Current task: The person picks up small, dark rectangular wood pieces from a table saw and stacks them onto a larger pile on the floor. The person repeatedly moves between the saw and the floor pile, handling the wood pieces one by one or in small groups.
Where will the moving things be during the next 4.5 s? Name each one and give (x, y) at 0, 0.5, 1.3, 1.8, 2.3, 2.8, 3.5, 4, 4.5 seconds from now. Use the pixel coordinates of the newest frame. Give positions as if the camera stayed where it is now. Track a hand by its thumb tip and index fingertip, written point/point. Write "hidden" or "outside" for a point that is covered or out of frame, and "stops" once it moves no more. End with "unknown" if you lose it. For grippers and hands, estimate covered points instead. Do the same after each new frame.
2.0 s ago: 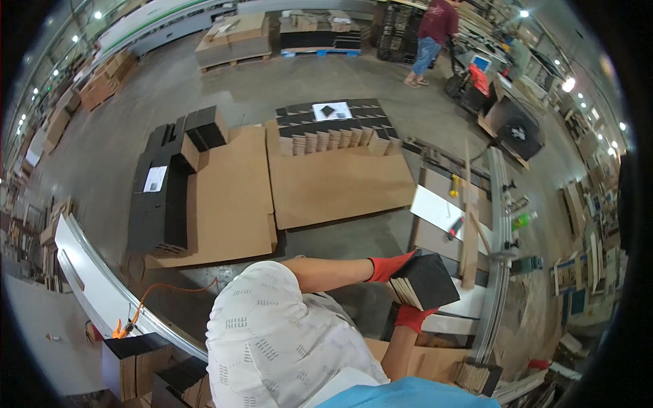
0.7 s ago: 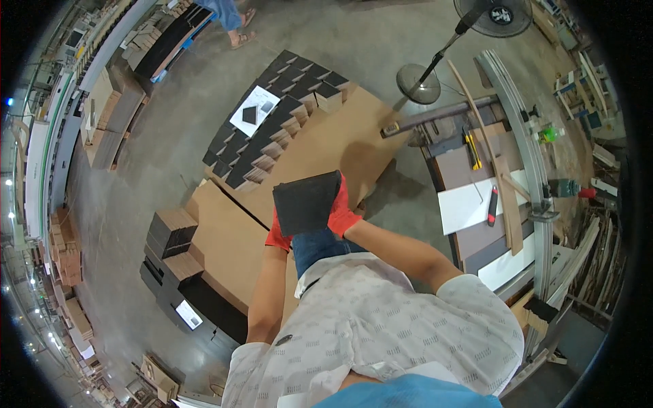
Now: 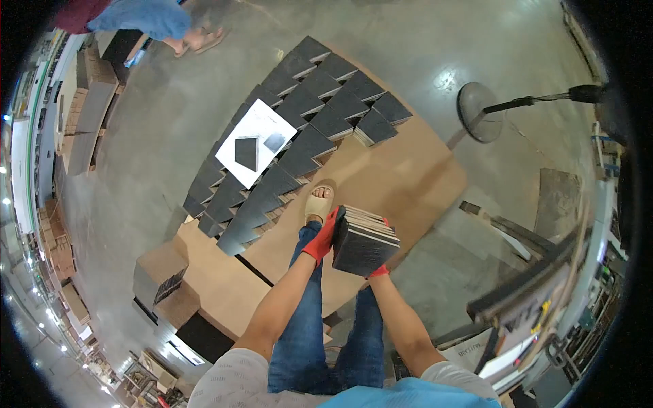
stack of dark wood pieces: (364, 242) (365, 188) (358, 175) (358, 175) (358, 175) (358, 175) (364, 177) (358, 161) (357, 158)
left hand: (335, 208)/(345, 211) (344, 170)/(351, 173) (336, 178)/(340, 181) (362, 205)/(370, 206) (363, 189)/(365, 189) (325, 208)/(333, 205) (336, 179)/(349, 169) (335, 165)/(344, 153) (357, 172)/(347, 161)
right hand: (389, 232)/(369, 224) (386, 187)/(370, 180) (399, 199)/(389, 197) (396, 204)/(384, 206) (389, 230)/(377, 229) (389, 214)/(378, 218) (375, 179)/(366, 173) (374, 164)/(365, 155) (373, 157)/(364, 150)

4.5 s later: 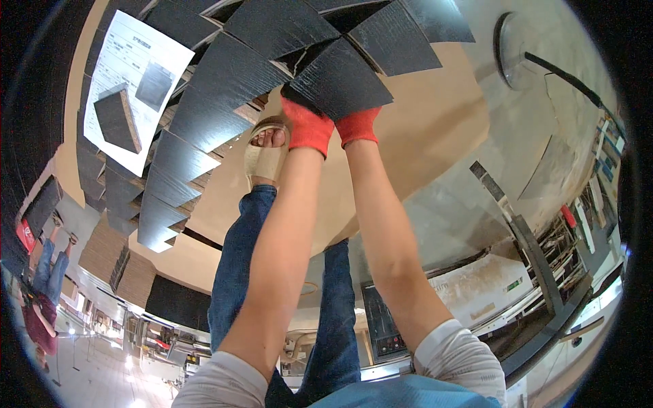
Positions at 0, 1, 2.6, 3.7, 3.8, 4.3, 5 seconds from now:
stack of dark wood pieces: (340, 80) (365, 52) hidden hidden hidden hidden hidden
stack of dark wood pieces: hidden hidden (483, 356) (483, 356) (483, 356) (488, 343) (476, 360)
left hand: (334, 97)/(317, 75) (226, 222)/(221, 211) (265, 339)/(271, 331) (467, 373)/(467, 362) (474, 370)/(470, 362) (495, 337)/(492, 333) (492, 362)/(496, 353)
right hand: (369, 81)/(352, 62) (379, 285)/(366, 274) (370, 356)/(368, 347) (451, 369)/(451, 367) (457, 365)/(457, 362) (478, 350)/(478, 347) (471, 366)/(477, 358)

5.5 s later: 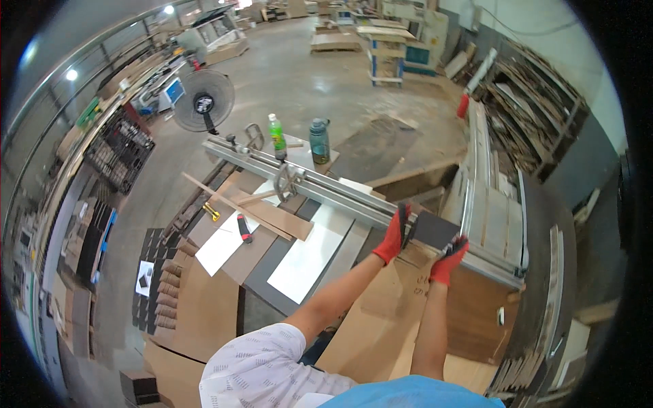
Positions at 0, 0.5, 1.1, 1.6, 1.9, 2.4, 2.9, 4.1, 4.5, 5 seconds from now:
stack of dark wood pieces: (430, 238) (437, 239) (409, 250) (404, 252) (406, 252) (378, 276) (311, 331) (212, 355) (168, 332) (143, 294)
left hand: (397, 208)/(408, 205) (410, 230)/(416, 228) (384, 246)/(391, 241) (376, 243)/(386, 243) (378, 241)/(389, 241) (340, 269)/(360, 265) (274, 323)/(299, 318) (184, 382)/(181, 368) (141, 354)/(148, 348) (132, 316)/(136, 308)
right hand: (465, 243)/(462, 232) (451, 253)/(443, 242) (428, 262)/(420, 250) (424, 261)/(416, 251) (424, 261)/(417, 250) (405, 283)/(394, 269) (347, 327)/(331, 312) (246, 350)/(241, 346) (195, 320)/(195, 321) (168, 287)/(166, 289)

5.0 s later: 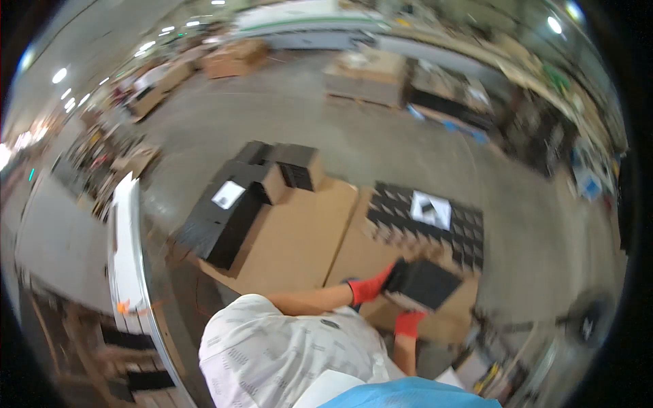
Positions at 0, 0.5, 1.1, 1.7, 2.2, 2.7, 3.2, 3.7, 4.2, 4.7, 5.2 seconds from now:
stack of dark wood pieces: (422, 285) (467, 256) (457, 249) (446, 256) (445, 253) (447, 248) (450, 244) (449, 248) stops
left hand: (394, 267)/(403, 264) (425, 255)/(430, 261) (435, 256)/(435, 260) (430, 262)/(428, 264) (421, 268)/(422, 269) (417, 260)/(424, 264) (423, 255)/(429, 259) (423, 272)/(423, 262) (413, 256)/(412, 264) (317, 298)/(308, 305) (396, 262)/(391, 269)
right hand: (426, 306)/(423, 296) (439, 294)/(441, 284) (426, 293)/(424, 289) (420, 289)/(418, 287) (423, 281)/(423, 280) (430, 275)/(428, 273) (441, 282)/(438, 283) (439, 279)/(436, 278) (406, 303)/(400, 303) (437, 302)/(433, 301) (465, 284)/(460, 281)

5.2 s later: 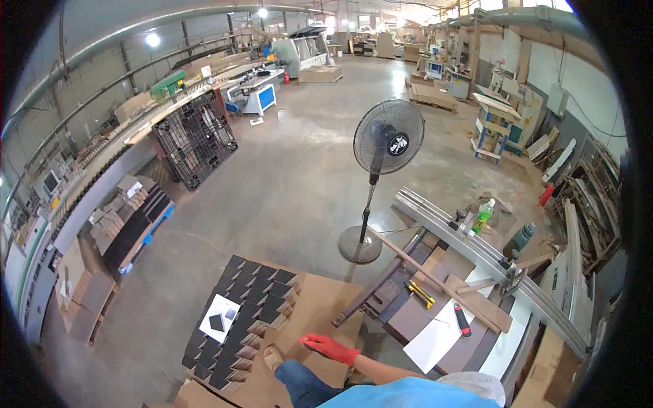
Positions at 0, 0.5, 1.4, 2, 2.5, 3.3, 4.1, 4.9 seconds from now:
left hand: (271, 382)/(278, 387) (351, 366)/(345, 369) outside unknown
right hand: (307, 343)/(303, 342) (395, 369)/(394, 377) outside unknown

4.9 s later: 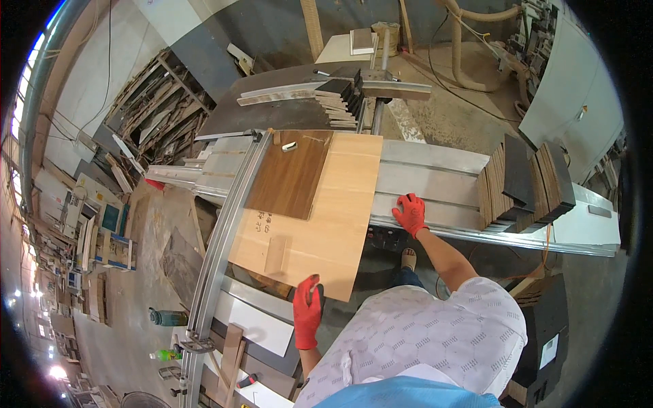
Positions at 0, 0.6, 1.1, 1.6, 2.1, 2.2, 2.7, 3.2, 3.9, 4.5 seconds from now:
uneven stack of dark angled wood pieces: (337, 103) (337, 103) (337, 103) (340, 105) (359, 112) (359, 109) (371, 124) (359, 160) (369, 153) (366, 157)
left hand: (317, 288)/(316, 278) (382, 215)/(386, 210) (332, 153)/(342, 158) (314, 108)/(314, 108) (339, 123)/(335, 107) (339, 121)/(335, 108) (345, 144)/(345, 133) (342, 179)/(341, 166) (357, 171)/(355, 153) (348, 176)/(351, 169)
right hand: (396, 210)/(401, 203) (395, 209)/(397, 205) (402, 181)/(398, 185) (371, 102)/(367, 114) (370, 116)/(370, 120) (369, 117)/(370, 117) (387, 119)/(377, 122) (384, 154)/(372, 156) (382, 131)/(368, 143) (389, 143)/(379, 145)

